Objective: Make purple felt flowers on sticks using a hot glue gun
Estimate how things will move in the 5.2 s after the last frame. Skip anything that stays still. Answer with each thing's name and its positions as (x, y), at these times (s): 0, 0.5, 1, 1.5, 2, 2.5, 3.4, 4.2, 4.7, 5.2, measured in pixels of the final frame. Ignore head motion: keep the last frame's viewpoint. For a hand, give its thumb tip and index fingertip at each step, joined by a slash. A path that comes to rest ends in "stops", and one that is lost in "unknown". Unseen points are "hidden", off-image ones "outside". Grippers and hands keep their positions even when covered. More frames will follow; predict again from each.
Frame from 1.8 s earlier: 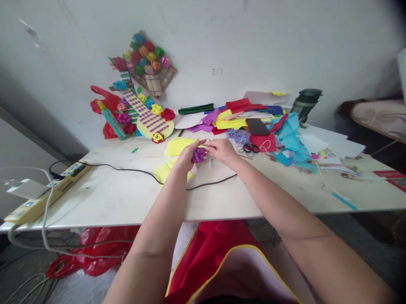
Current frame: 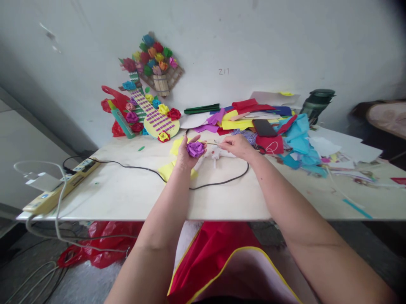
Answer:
thin wooden stick: (217, 144) (215, 146) (214, 147) (214, 147) (212, 147) (211, 147) (210, 148) stops
left hand: (186, 135)/(200, 135) (182, 134)/(192, 134) (182, 133)/(190, 133) (182, 133)/(190, 133) (184, 133)/(191, 133) stops
right hand: (219, 145)/(226, 151) (218, 147)/(221, 154) (217, 148)/(219, 154) (216, 149)/(218, 153) (215, 148)/(215, 153) (212, 150)/(212, 156) (212, 150)/(210, 155) (209, 151)/(208, 155) (208, 148)/(206, 147) (207, 150)/(201, 140)

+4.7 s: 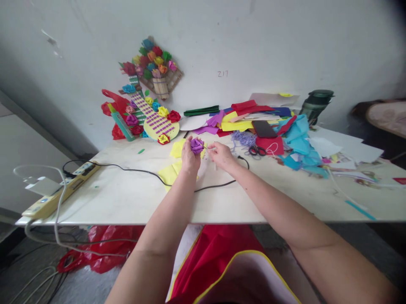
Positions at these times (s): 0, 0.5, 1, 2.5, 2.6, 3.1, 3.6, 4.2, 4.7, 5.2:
purple felt flower: (197, 146) (197, 148) (197, 148) (195, 149) (195, 149) (191, 148) (195, 150) (197, 153) (199, 154) (200, 155)
thin wooden stick: (208, 149) (207, 149) hidden hidden hidden (208, 150) (214, 146) (219, 145) stops
left hand: (188, 137)/(191, 137) (189, 140)/(192, 137) (190, 142)/(193, 140) (193, 143)/(194, 138) (191, 143)/(192, 138) (181, 141)/(186, 139) (181, 135)/(195, 138) (184, 136)/(201, 142) (184, 136)/(203, 144) (188, 135)/(206, 146)
right hand: (208, 150)/(206, 149) (207, 152)/(201, 142) (207, 151)/(201, 142) (213, 154)/(200, 140) (214, 155)/(201, 139) (210, 154)/(209, 152) (213, 149)/(212, 153) (222, 146)/(219, 146) (221, 147)/(219, 148) (219, 149)/(216, 149)

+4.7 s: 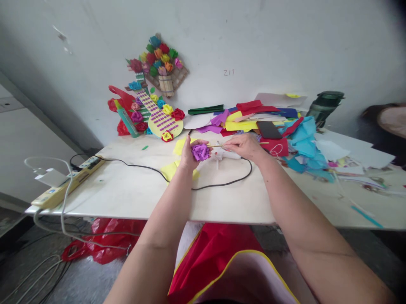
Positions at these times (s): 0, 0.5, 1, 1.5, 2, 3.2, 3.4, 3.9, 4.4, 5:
purple felt flower: (202, 152) (203, 153) (204, 154) (205, 156) (205, 156) (209, 147) stops
thin wooden stick: (222, 146) (222, 147) (224, 148) (230, 149) (231, 150) (237, 148) (237, 148) (237, 148) (237, 147) (239, 146)
left hand: (187, 134)/(206, 143) (192, 133)/(209, 145) (194, 134)/(209, 147) (197, 133)/(210, 148) (200, 135)/(210, 148) (205, 147)/(204, 138) (208, 149)/(206, 140) stops
right hand: (225, 146)/(222, 147) (222, 148)/(219, 148) (221, 149)/(219, 149) (218, 151)/(217, 153) (218, 151)/(215, 152) (221, 144)/(221, 147) stops

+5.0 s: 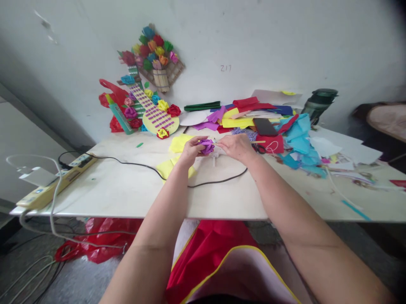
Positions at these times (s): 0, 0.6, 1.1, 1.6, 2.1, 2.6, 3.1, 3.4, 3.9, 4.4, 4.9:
purple felt flower: (207, 147) (198, 140) (196, 139) (196, 140) (205, 142) (207, 142) stops
thin wooden stick: (236, 143) (231, 143) (231, 144) (228, 141) (220, 140) (221, 138) (223, 133) (221, 137) (220, 138) (236, 126) (225, 136)
left hand: (207, 146)/(207, 138) (198, 139)/(197, 132) (195, 138)/(193, 131) (195, 137)/(187, 125) (206, 144)/(199, 127) (208, 146)/(204, 128) (207, 144)/(201, 128) (205, 143)/(200, 128) (208, 144)/(202, 129) (206, 146)/(203, 129) (207, 148)/(207, 131)
right hand: (218, 144)/(219, 145) (222, 140)/(220, 141) (222, 141)/(221, 144) (221, 138)/(221, 140) (215, 139)/(213, 140) (217, 140)/(216, 142) (221, 136)/(220, 138) (216, 139)/(215, 143) (217, 140)/(216, 144) (225, 128)/(223, 132) (219, 135)/(217, 136)

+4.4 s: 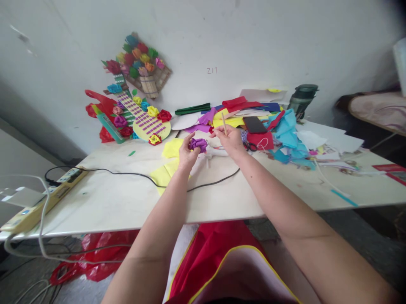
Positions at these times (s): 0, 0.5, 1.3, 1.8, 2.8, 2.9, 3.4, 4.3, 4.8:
purple felt flower: (199, 145) (200, 146) (202, 146) (196, 145) (188, 144) stops
thin wooden stick: (225, 127) (215, 138) (209, 139) (213, 136) (268, 113) (249, 116) (212, 142) stops
left hand: (199, 149)/(194, 133) (199, 151)/(198, 135) (201, 152)/(201, 136) (197, 146)/(191, 134) (188, 142)/(179, 134) (188, 143)/(180, 134) (188, 142)/(183, 137) (188, 144)/(180, 134) (190, 144)/(183, 134)
right hand: (214, 130)/(213, 134) (210, 137)/(208, 139) (209, 142)/(207, 143) (212, 138)/(212, 140) (252, 114)/(248, 118) (240, 121)/(242, 123) (210, 140)/(214, 148) (210, 145)/(212, 150) (210, 144)/(212, 149)

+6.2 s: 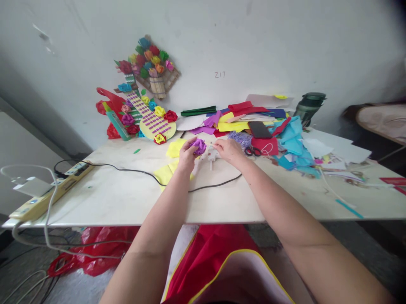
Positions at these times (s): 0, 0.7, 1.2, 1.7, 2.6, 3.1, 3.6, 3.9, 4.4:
right hand: (214, 146)/(214, 148) (213, 149)/(205, 140) (213, 147)/(205, 141) (213, 147)/(205, 140) (212, 149)/(208, 143) (213, 149)/(210, 147) (209, 149)/(211, 151) (208, 145)/(210, 151) (215, 146)/(219, 150)

